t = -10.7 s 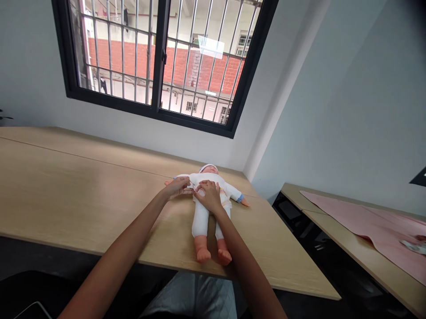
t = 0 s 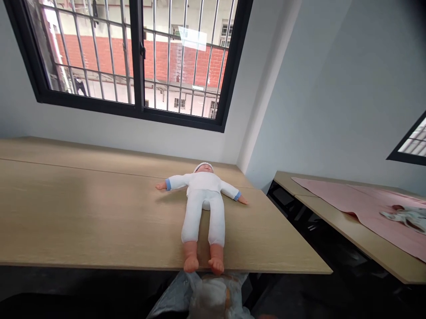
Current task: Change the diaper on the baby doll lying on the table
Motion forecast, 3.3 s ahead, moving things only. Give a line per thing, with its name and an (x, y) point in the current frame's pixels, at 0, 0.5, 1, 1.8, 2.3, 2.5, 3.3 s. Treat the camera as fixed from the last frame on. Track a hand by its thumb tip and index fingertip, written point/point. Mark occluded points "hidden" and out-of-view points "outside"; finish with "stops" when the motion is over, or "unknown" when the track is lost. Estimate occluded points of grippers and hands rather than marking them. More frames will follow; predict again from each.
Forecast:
baby doll in white outfit: (204, 193) (204, 193) (204, 193) (204, 192) (204, 192) (203, 189) (203, 180)
white diaper with orange print: hidden (213, 299) (215, 305) (218, 284) (307, 247) (313, 227) (258, 236)

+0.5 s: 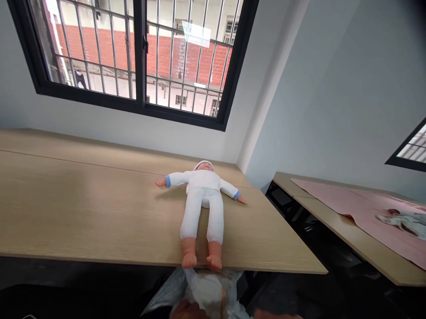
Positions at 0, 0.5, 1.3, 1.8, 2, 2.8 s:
baby doll in white outfit: (204, 191) (204, 191) (204, 189) (204, 189) (202, 186) (203, 177)
white diaper with orange print: (210, 293) (212, 299) (216, 280) (305, 246) (312, 226) (256, 234)
left hand: outside (202, 281)/(197, 274) (192, 226)/(209, 232) (180, 221)/(213, 226) (181, 197)/(212, 208) (194, 171)/(213, 183)

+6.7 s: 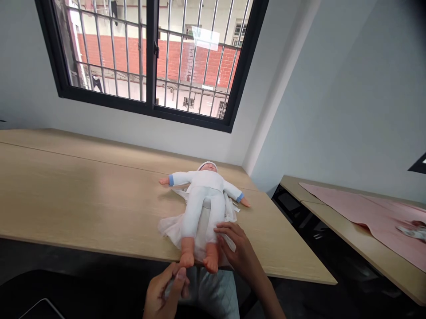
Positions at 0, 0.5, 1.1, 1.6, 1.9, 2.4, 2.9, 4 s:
left hand: (188, 269)/(188, 289) (202, 251)/(205, 230) (212, 247)/(204, 226) (212, 267)/(193, 261) (183, 245)/(185, 244) (175, 235)/(182, 228) (175, 241)/(185, 229) (177, 236)/(186, 228)
right hand: (221, 237)/(214, 232) (226, 234)/(214, 230) (223, 230)/(214, 228) (212, 235)/(202, 231) (218, 235)/(217, 247) (246, 240)/(225, 230) (225, 245)/(215, 227) (230, 245)/(216, 239)

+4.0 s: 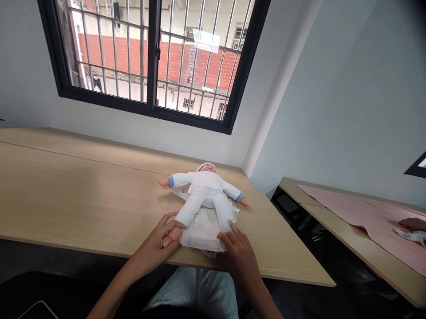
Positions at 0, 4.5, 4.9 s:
white diaper with orange print: (204, 226) (218, 197) (214, 199)
left hand: (178, 237)/(187, 229) (211, 197)/(212, 186) (211, 198)/(207, 180)
right hand: (231, 247)/(217, 241) (236, 184)/(233, 187) (219, 185)/(219, 181)

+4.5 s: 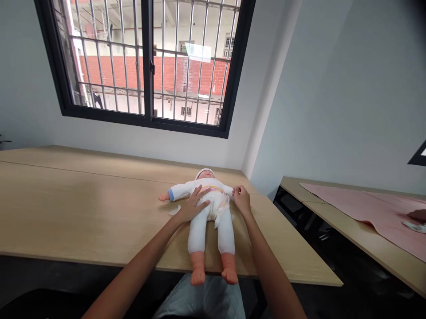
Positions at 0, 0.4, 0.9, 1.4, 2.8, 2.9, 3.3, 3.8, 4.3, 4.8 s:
white diaper with orange print: (212, 200) (210, 203) (210, 202) (209, 201) (206, 203) (206, 202) (206, 201) stops
right hand: (235, 187)/(232, 190) (217, 189)/(217, 185) unknown

